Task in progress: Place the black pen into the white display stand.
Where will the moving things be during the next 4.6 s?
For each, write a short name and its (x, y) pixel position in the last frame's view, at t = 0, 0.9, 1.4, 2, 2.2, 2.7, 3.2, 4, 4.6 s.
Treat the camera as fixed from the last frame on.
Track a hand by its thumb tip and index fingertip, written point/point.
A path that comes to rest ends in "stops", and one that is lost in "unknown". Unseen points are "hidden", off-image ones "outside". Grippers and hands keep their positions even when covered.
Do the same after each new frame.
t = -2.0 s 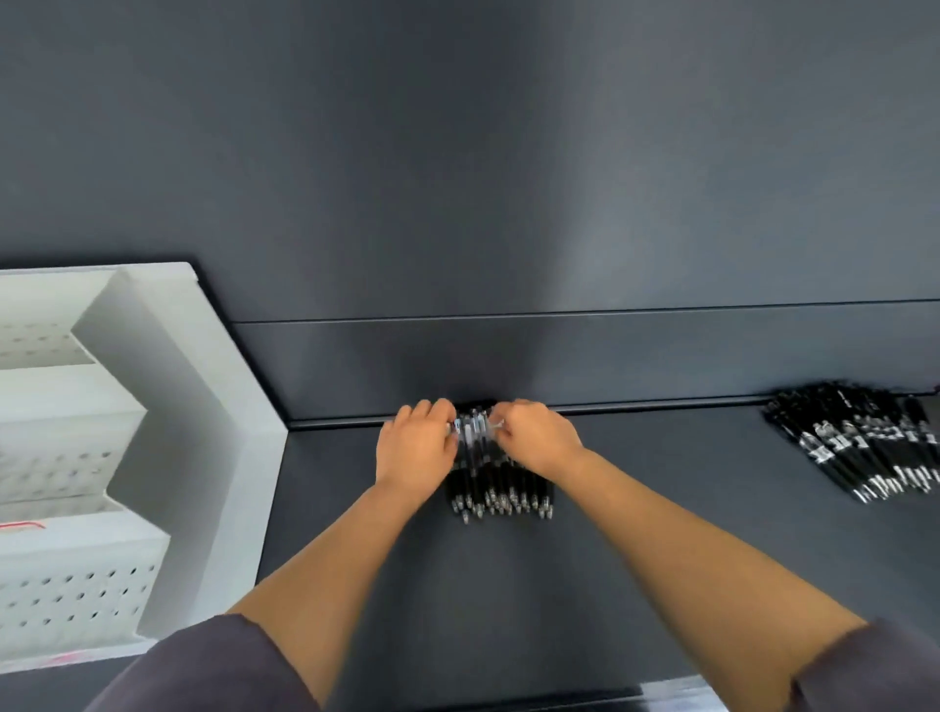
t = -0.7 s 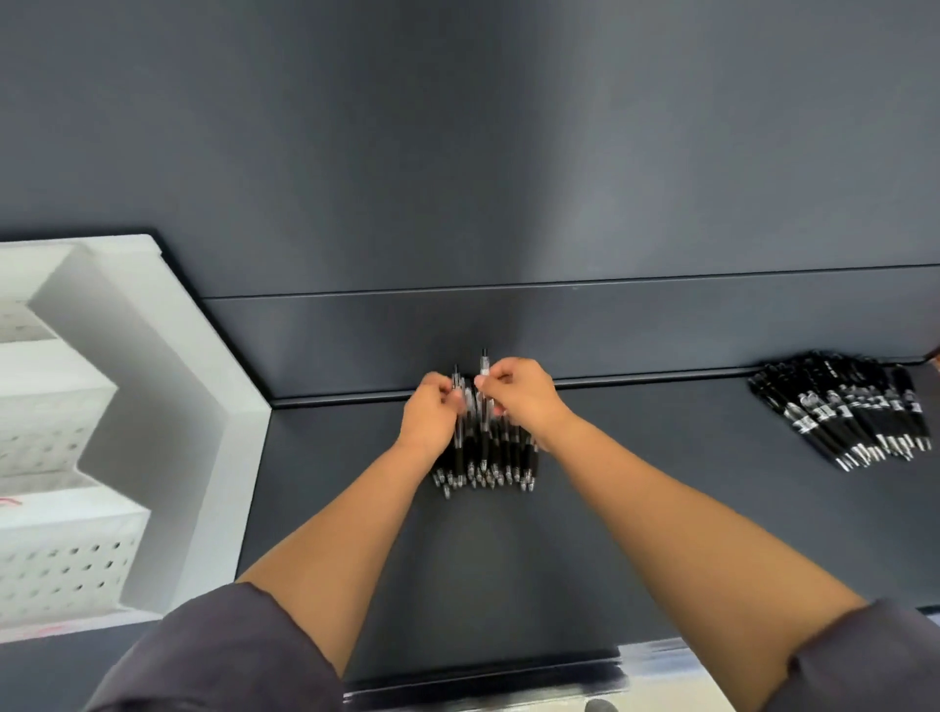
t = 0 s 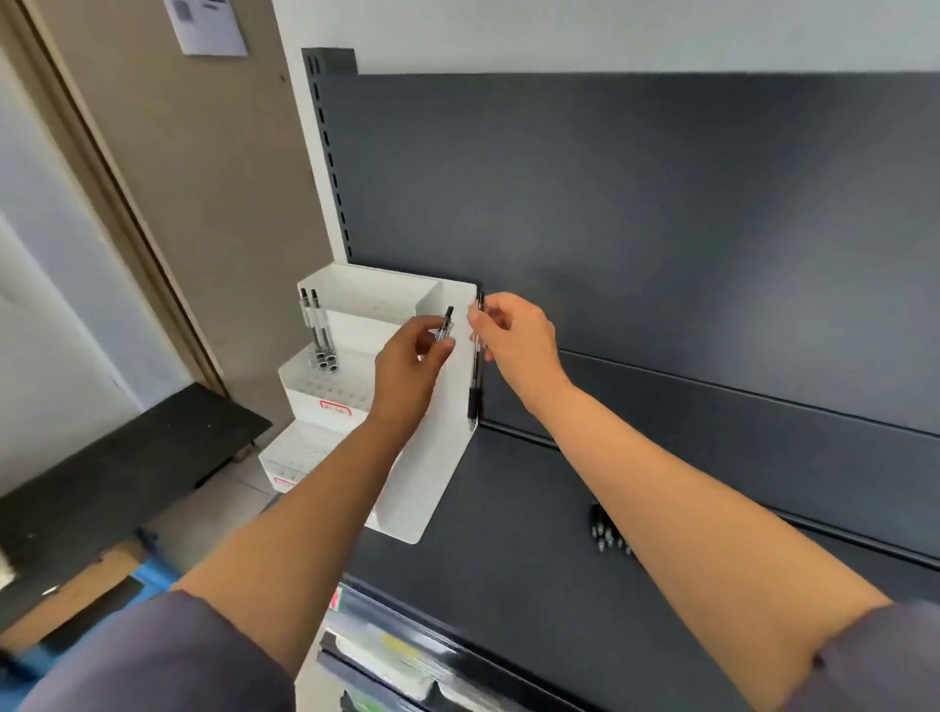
black pen: (444, 327) (319, 304) (327, 332) (323, 334) (325, 333) (330, 331) stops
black pen: (477, 360) (340, 305) (335, 329) (332, 333) (332, 332) (337, 331) stops
black pen: hidden hidden hidden hidden hidden hidden hidden (639, 472) (640, 417)
black pen: hidden hidden hidden hidden hidden hidden hidden (654, 474) (684, 430)
left hand: (447, 334)/(445, 319) (328, 281)/(331, 247) (333, 304)/(343, 283) (324, 297)/(330, 298) (326, 297)/(332, 298) (378, 282)/(386, 275) (623, 432)/(629, 424) (623, 484)/(633, 468) (636, 408)/(652, 412)
right hand: (474, 309)/(472, 321) (349, 264)/(354, 274) (338, 290)/(351, 307) (330, 292)/(341, 302) (335, 294)/(338, 306) (405, 279)/(409, 270) (657, 428)/(653, 421) (653, 488)/(664, 497) (670, 422)/(666, 436)

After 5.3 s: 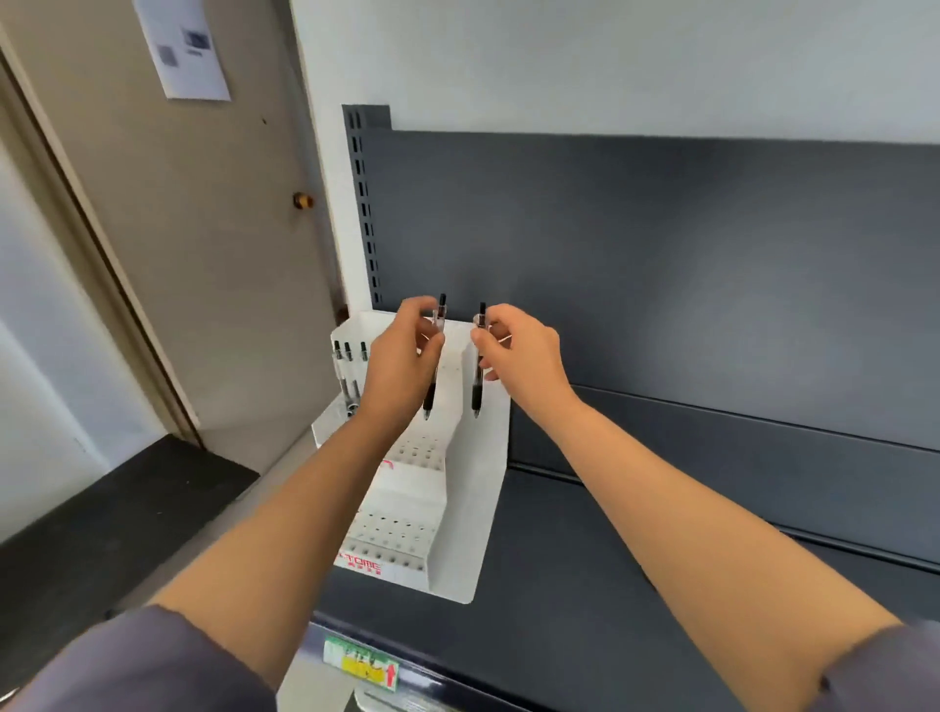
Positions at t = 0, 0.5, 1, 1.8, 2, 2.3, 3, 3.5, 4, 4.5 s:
black pen: (435, 358) (373, 344) (376, 364) (375, 382) (376, 382) (384, 381) (401, 379) (401, 379) (389, 383) (388, 385)
black pen: (479, 360) (407, 348) (402, 367) (395, 387) stops
left hand: (437, 330)/(436, 299) (388, 326)/(388, 290) (390, 349)/(388, 322) (380, 333)/(387, 336) (384, 333)/(389, 333) (427, 317)/(434, 306) (569, 376)/(569, 376) (386, 332)/(391, 320) (384, 330)/(393, 339) (390, 327)/(382, 338)
right hand: (478, 329)/(476, 328) (415, 312)/(421, 313) (410, 334)/(418, 337) (394, 344)/(410, 363) (389, 345)/(404, 356) (453, 323)/(456, 330) (586, 377)/(581, 382) (417, 340)/(413, 343) (401, 342)/(402, 352) (403, 340)/(403, 353)

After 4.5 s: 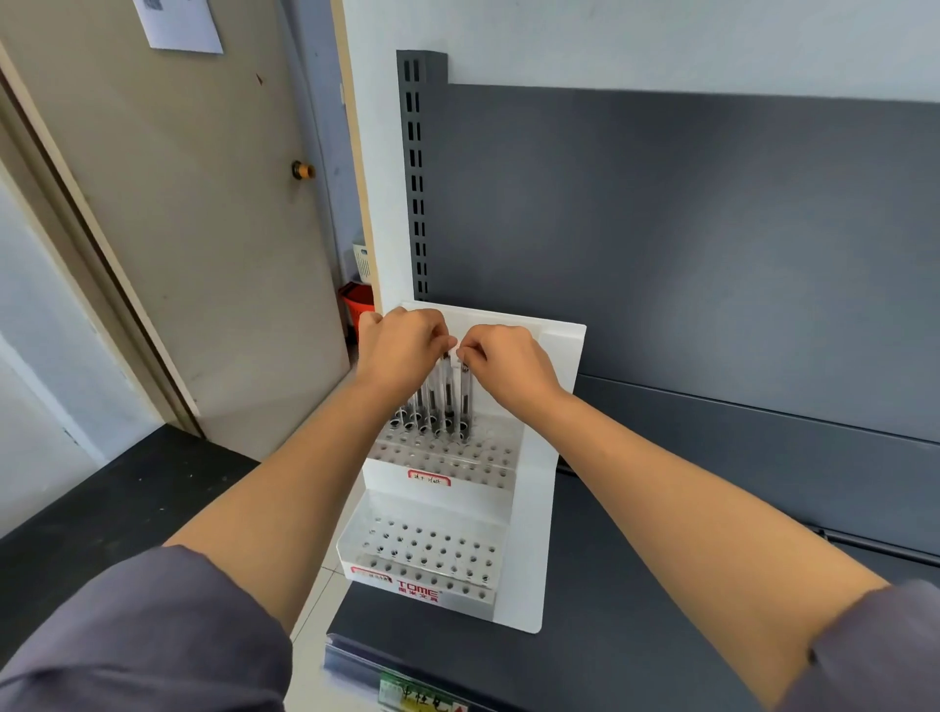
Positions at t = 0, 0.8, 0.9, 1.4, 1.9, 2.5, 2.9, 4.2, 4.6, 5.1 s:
black pen: hidden hidden hidden hidden hidden hidden (710, 506) (662, 424) (511, 373) (486, 373)
black pen: hidden hidden hidden hidden hidden hidden (744, 525) (710, 481) (560, 406) (511, 379)
left hand: (450, 326)/(441, 338) (454, 333)/(439, 343) (455, 334)/(441, 343) (583, 328)/(574, 330) (791, 465)/(775, 462) (733, 549)/(708, 518) (709, 524)/(699, 514) (651, 430)/(645, 418) (503, 337)/(505, 301) (484, 339)/(477, 322)
right hand: (468, 341)/(465, 355) (463, 345)/(467, 356) (465, 348)/(465, 354) (593, 338)/(584, 344) (823, 480)/(807, 477) (740, 531)/(745, 521) (744, 523)/(761, 523) (695, 427)/(688, 431) (570, 344)/(555, 353) (526, 326)/(512, 331)

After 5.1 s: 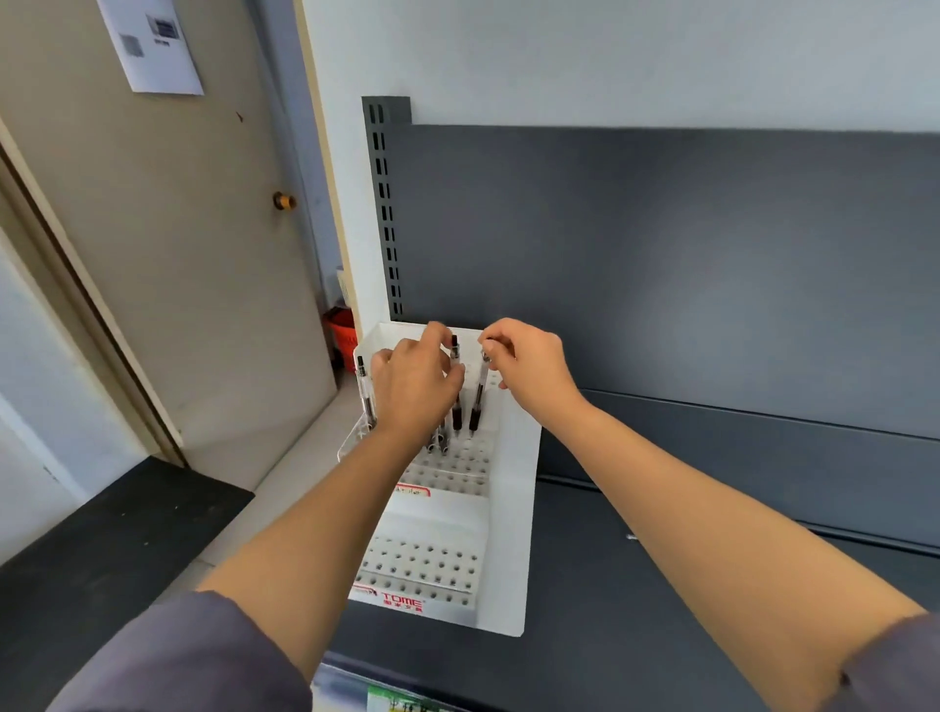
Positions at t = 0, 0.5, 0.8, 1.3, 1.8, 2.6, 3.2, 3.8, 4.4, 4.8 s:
black pen: (457, 386) (453, 413) (454, 413) (457, 409) (460, 406) (460, 406) (460, 406) (460, 406) hidden hidden
black pen: (480, 391) (469, 413) (468, 415) (473, 412) (479, 408) (479, 408) (479, 408) (479, 408) hidden hidden
black pen: (633, 532) (633, 532) (633, 532) (633, 532) (633, 532) (660, 525) (662, 481) (563, 442) (467, 390) (472, 399)
black pen: hidden hidden hidden hidden hidden hidden (750, 493) (645, 470) (502, 394) (483, 414)
left hand: (455, 354)/(447, 338) (456, 364)/(463, 360) (452, 360)/(453, 365) (489, 348)/(495, 346) (693, 445)/(690, 438) (689, 514)/(683, 505) (705, 462)/(709, 438) (616, 431)/(616, 410) (470, 371)/(467, 350) (466, 371)/(460, 349)
right hand: (492, 340)/(480, 346) (463, 367)/(464, 372) (463, 368)/(463, 376) (515, 353)/(508, 346) (742, 458)/(726, 454) (713, 514)/(732, 510) (744, 465)/(747, 461) (668, 416)/(660, 407) (513, 352)/(504, 357) (483, 368)/(478, 379)

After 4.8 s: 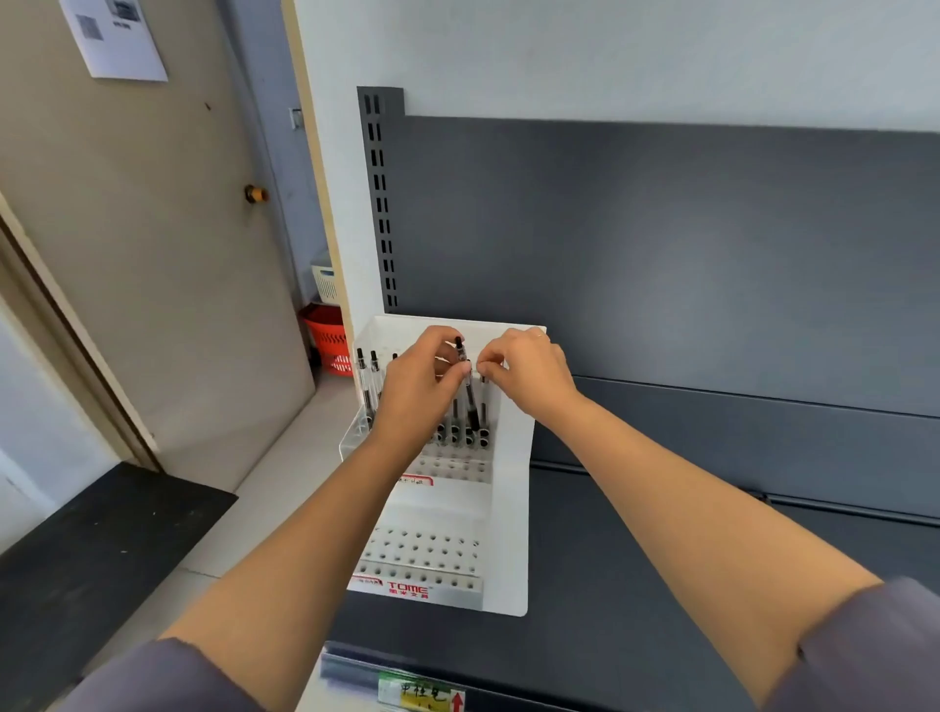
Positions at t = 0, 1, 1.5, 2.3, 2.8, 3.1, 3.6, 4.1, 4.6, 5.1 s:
black pen: (468, 389) (481, 405) (482, 412) hidden hidden hidden hidden hidden hidden hidden
black pen: hidden hidden hidden hidden hidden hidden (684, 496) (701, 485) (623, 464) (457, 387)
black pen: hidden hidden hidden hidden hidden hidden (723, 525) (723, 483) (644, 468) (494, 396)
left hand: (469, 360)/(462, 338) (486, 371)/(490, 359) (485, 366)/(485, 365) (691, 414)/(686, 411) (700, 493)/(694, 485) (691, 515)/(668, 487) (692, 488)/(668, 483) (712, 455)/(708, 443) (633, 428)/(628, 416) (464, 358)/(455, 341)
right hand: (482, 358)/(477, 368) (497, 359)/(492, 346) (496, 358)/(491, 346) (703, 419)/(690, 415) (747, 495)/(734, 497) (707, 504)/(716, 490) (704, 481)/(714, 479) (714, 439)/(712, 448) (628, 408)/(624, 419) (480, 346)/(477, 355)

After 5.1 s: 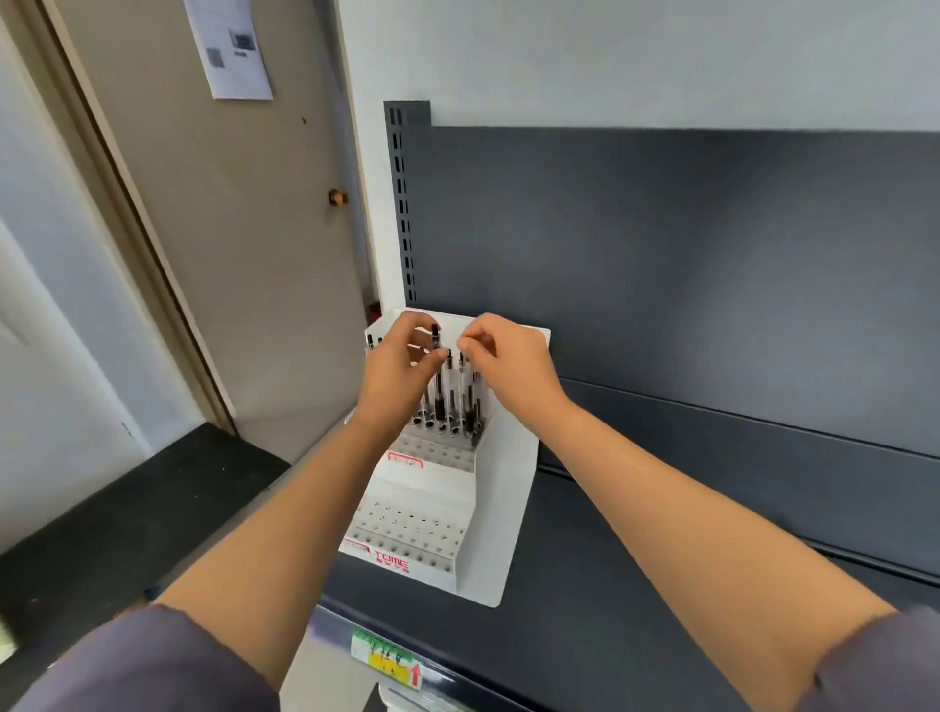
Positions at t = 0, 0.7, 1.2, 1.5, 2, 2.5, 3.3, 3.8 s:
black pen: (438, 374) (443, 387) (444, 399) hidden hidden hidden hidden hidden
left hand: (447, 348)/(439, 332) (454, 366)/(455, 352) (446, 360)/(455, 356) (442, 344)/(451, 332) (468, 338)/(474, 343) (464, 339)/(472, 352) (571, 366)/(576, 371) (715, 486)/(713, 482)
right hand: (462, 338)/(459, 347) (457, 350)/(458, 356) (457, 355)/(461, 360) (482, 337)/(482, 343) (484, 345)/(484, 354) (488, 345)/(489, 355) (578, 377)/(580, 383) (757, 497)/(743, 499)

